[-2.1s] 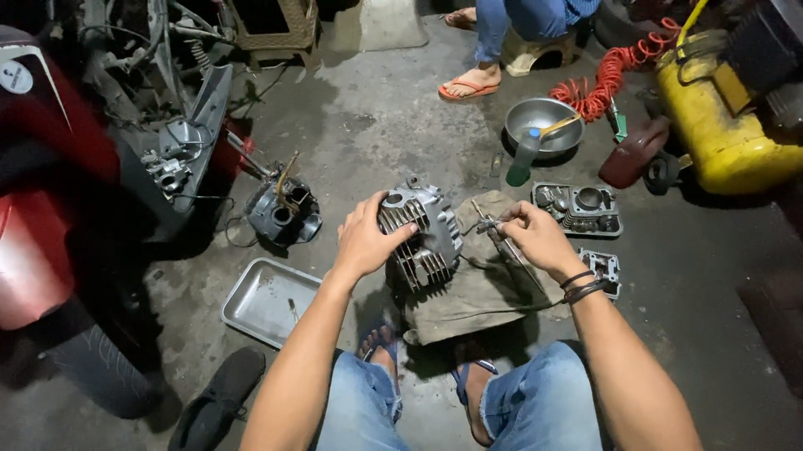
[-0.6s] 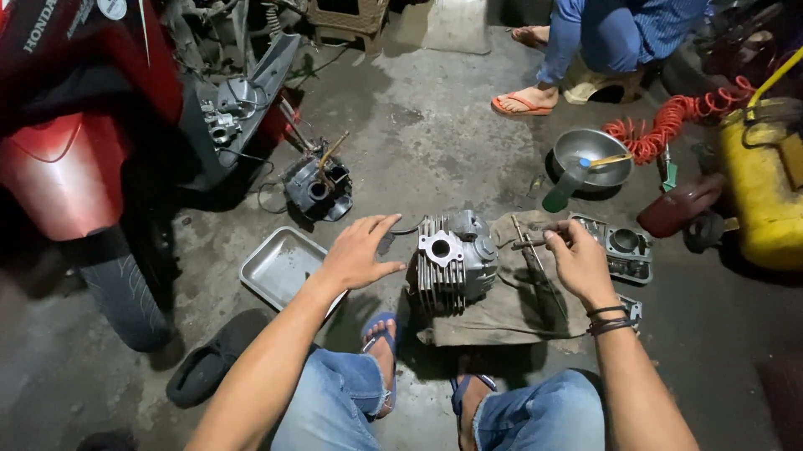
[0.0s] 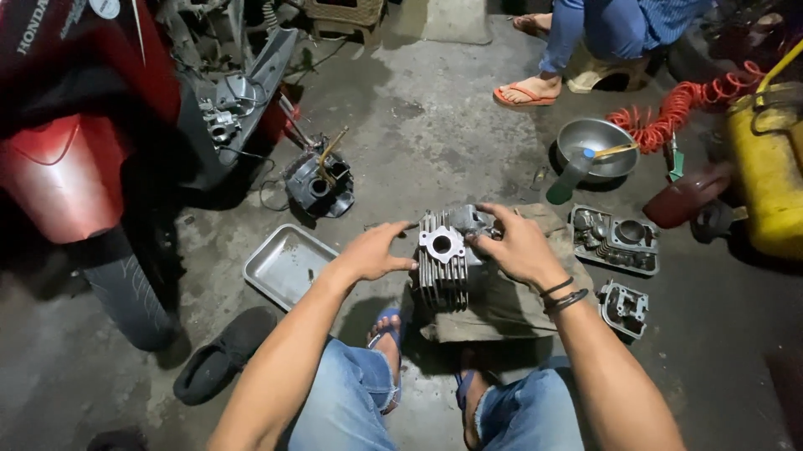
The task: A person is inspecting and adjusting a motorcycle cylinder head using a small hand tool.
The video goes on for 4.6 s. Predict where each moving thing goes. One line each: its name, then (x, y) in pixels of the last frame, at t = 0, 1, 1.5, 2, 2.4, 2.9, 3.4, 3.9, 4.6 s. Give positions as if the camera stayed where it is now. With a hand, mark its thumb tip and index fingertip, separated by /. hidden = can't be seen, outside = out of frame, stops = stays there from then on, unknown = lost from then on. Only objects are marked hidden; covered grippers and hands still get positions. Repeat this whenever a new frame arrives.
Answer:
silver finned cylinder head: (452, 257) (522, 246) (525, 253) (524, 259) (511, 262) (491, 263) (480, 267) (479, 264) (489, 251)
small thin metal hand tool: (482, 232) (592, 255) (597, 260) (599, 255) (595, 257) (564, 261) (542, 277) (544, 273) (529, 244)
left hand: (419, 266)/(408, 224) (475, 237)/(463, 210) (493, 240)/(471, 239) (496, 246)/(480, 245) (499, 246)/(483, 262) (485, 239)/(456, 245) (473, 239)/(437, 235) (465, 235)/(431, 221) (478, 245)/(478, 210)
right hand: (480, 242)/(480, 208) (589, 271)/(593, 250) (596, 275)/(602, 258) (597, 262)/(603, 258) (595, 266)/(595, 261) (557, 271)/(562, 267) (529, 286)/(531, 279) (534, 280)/(543, 272) (539, 254)/(540, 245)

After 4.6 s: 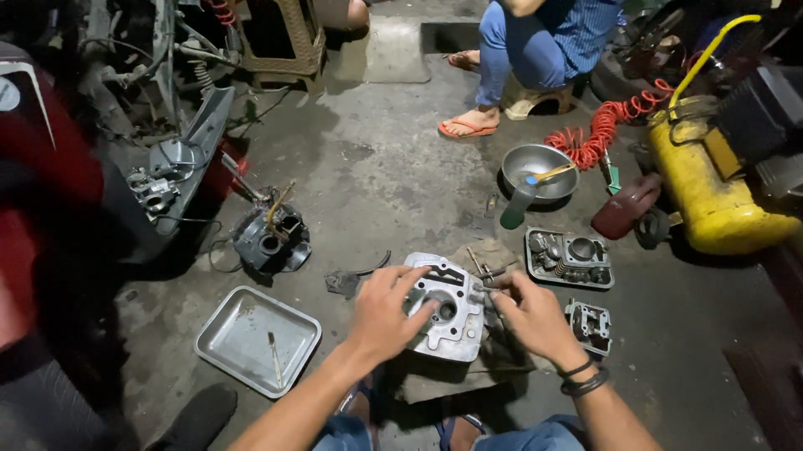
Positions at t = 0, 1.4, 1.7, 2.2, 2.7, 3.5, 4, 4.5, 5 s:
small thin metal hand tool: (484, 289) (452, 310) (450, 313) (447, 309) (445, 306) (457, 305) stops
left hand: (432, 303)/(428, 266) (408, 298)/(400, 278) (410, 300)/(399, 280) (410, 298)/(400, 276) (439, 320)/(438, 305) (449, 314)/(447, 305) (454, 317)/(449, 305) (453, 303)/(447, 303) (448, 309)/(449, 295)
right hand: (496, 299)/(495, 289) (468, 314)/(469, 310) (462, 318)/(470, 321) (463, 311)/(464, 317) (456, 306)/(470, 316) (466, 312)/(467, 299) (469, 304)/(487, 316) (476, 311)/(475, 309) (462, 307)/(473, 308)

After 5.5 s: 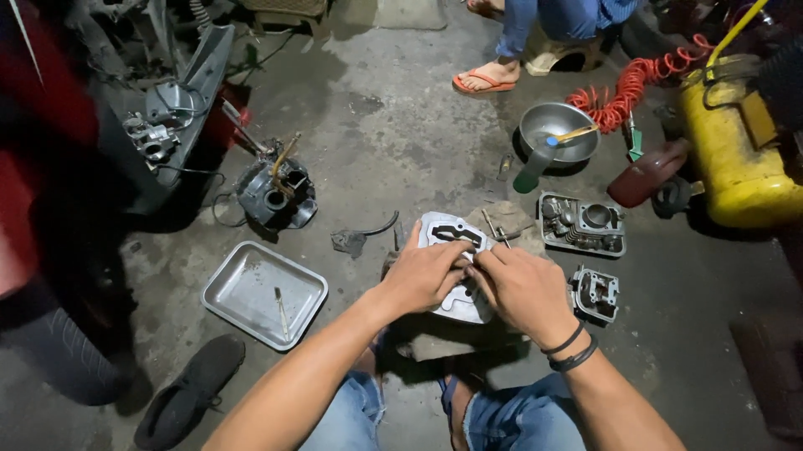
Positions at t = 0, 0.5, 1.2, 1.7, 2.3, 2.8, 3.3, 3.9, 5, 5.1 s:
small thin metal hand tool: (472, 265) (472, 264) (468, 265) (469, 265) (471, 266) (463, 268) (469, 270) (459, 270) (455, 272) (452, 270)
left hand: (461, 273)/(469, 243) (464, 266)/(463, 261) (464, 275)/(463, 262) (462, 271)/(462, 266) (464, 270)/(461, 267) (457, 275)/(459, 260) (460, 275)/(458, 269) (412, 244)/(410, 228) (418, 259)/(416, 238) (418, 260)/(414, 237)
right hand: (475, 269)/(487, 271) (475, 277)/(483, 263) (478, 269)/(497, 289) (479, 277)/(482, 267) (476, 278)/(483, 261) (477, 271)/(497, 286) (477, 279)/(484, 273) (468, 274)/(476, 273) (470, 274)/(471, 274) (467, 272)/(466, 272)

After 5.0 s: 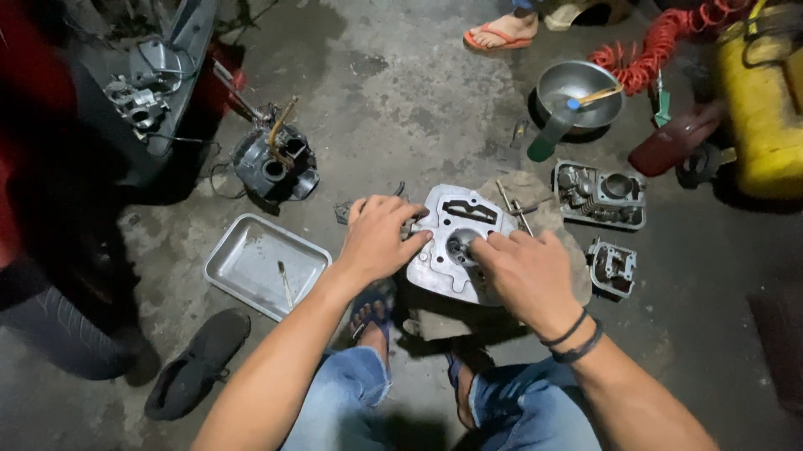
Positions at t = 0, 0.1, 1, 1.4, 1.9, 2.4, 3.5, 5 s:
small thin metal hand tool: (465, 249) (463, 248) (465, 242) hidden hidden hidden hidden (496, 241)
left hand: (426, 235)/(424, 213) (426, 236)/(422, 211) (425, 233)/(421, 208) (425, 237)/(421, 210) (424, 236)/(418, 210) (417, 233)/(413, 209) (418, 233)/(414, 212) (399, 239)/(392, 223)
right hand: (483, 251)/(483, 252) (479, 250)/(478, 250) (478, 239)/(486, 245) (463, 244)/(481, 249) (483, 231)/(488, 228) (466, 240)/(479, 239) (487, 250)/(492, 250) (510, 249)/(504, 232)

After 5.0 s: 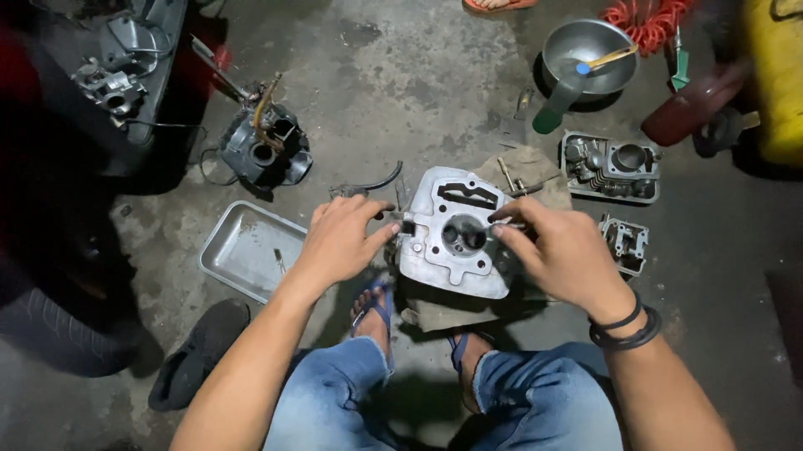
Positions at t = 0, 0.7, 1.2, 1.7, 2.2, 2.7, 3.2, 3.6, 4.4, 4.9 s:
small thin metal hand tool: (494, 225) (476, 243) (467, 235) (468, 236) (461, 234) (473, 233) (471, 225) (482, 224) (484, 217) (489, 216)
left hand: (390, 224)/(384, 207) (401, 240)/(392, 213) (411, 256)/(403, 207) (411, 255)/(401, 204) (411, 254)/(400, 202) (410, 255)/(401, 205) (461, 242)/(466, 208) (469, 232)/(471, 223) (481, 230)/(482, 202) (477, 219)/(482, 179)
right hand: (508, 234)/(503, 215) (497, 253)/(501, 245) (479, 234)/(494, 238) (493, 237)/(498, 241) (468, 237)/(488, 233) (497, 243)/(502, 233) (487, 225)/(505, 234) (492, 234)/(497, 216) (497, 219)/(517, 233) (497, 230)/(494, 211)

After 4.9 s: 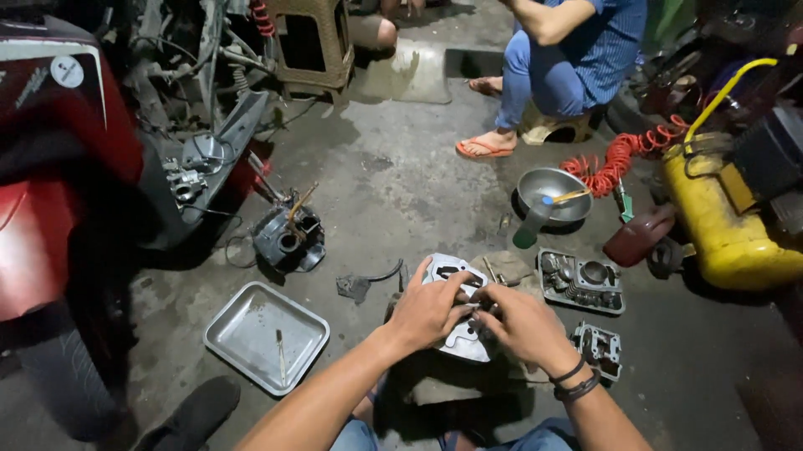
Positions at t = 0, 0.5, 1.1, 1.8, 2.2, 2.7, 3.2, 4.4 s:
left hand: (466, 307)/(470, 274) (467, 307)/(471, 286) (466, 311)/(475, 273) (478, 312)/(479, 286) (464, 309)/(471, 281) (472, 313)/(477, 294) (468, 307)/(473, 273) (462, 311)/(474, 280)
right hand: (482, 316)/(480, 301) (478, 304)/(488, 299) (477, 304)/(488, 300) (482, 304)/(497, 302) (486, 313)/(491, 303) (485, 306)/(498, 315) (475, 311)/(484, 291) (478, 309)/(490, 289)

